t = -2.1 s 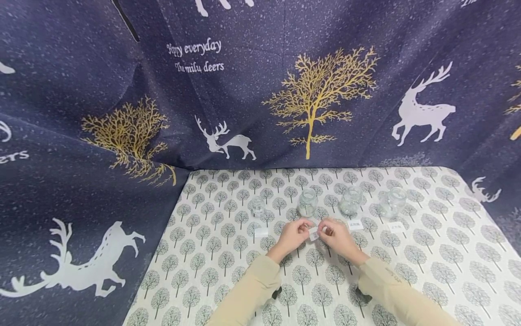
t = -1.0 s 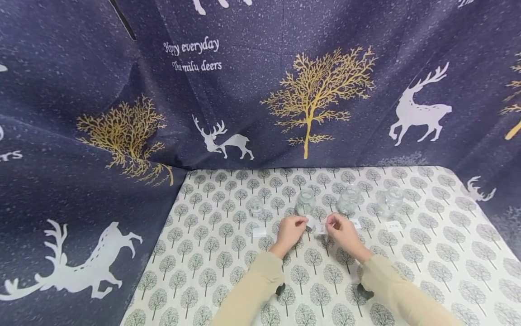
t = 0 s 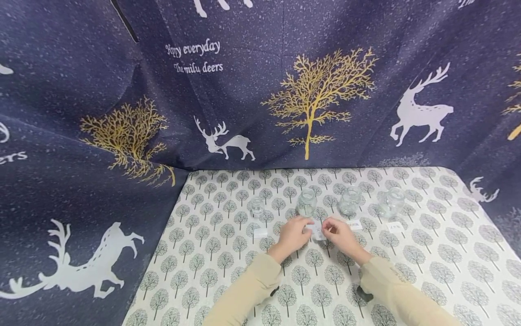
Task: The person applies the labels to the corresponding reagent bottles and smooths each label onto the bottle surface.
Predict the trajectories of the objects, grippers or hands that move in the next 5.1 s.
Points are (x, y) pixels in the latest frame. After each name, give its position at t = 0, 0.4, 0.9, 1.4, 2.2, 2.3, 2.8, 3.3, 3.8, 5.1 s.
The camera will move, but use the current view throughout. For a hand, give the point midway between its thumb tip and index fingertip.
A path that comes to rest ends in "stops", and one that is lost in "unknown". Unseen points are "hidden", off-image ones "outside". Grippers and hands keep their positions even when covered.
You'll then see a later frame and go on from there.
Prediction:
clear printed label sticker: (313, 226) (318, 230) (313, 224) (310, 215) (309, 213) stops
left hand: (313, 227) (315, 233) (307, 227) (305, 220) (304, 213) (304, 212) (298, 209) (304, 201) stops
right hand: (322, 232) (319, 234) (319, 226) (315, 218) (313, 212) (313, 212) (314, 210) (311, 202) stops

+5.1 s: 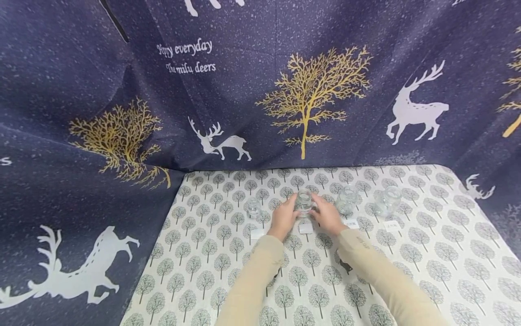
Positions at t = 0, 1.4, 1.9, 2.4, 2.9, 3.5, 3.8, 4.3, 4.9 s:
left hand: (300, 203) (300, 203) (297, 201) (297, 189) (332, 209) (343, 220) (347, 222) (347, 224) (347, 228)
right hand: (309, 202) (309, 203) (312, 202) (333, 197) (352, 212) (356, 220) (355, 221) stops

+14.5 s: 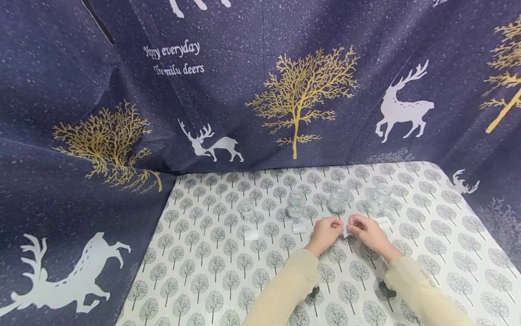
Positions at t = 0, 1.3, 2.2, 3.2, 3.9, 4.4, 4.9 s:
clear printed label sticker: (346, 229) (346, 227) (347, 221) (345, 223) (347, 224) (347, 218) (344, 210)
white label backing paper: (346, 230) (347, 228) (356, 222) (352, 230) (343, 226) stops
left hand: (344, 228) (343, 226) (343, 222) (342, 221) (344, 226) (343, 221) (340, 212)
right hand: (349, 230) (351, 226) (360, 222) (353, 226) (351, 223) (353, 220) (350, 210)

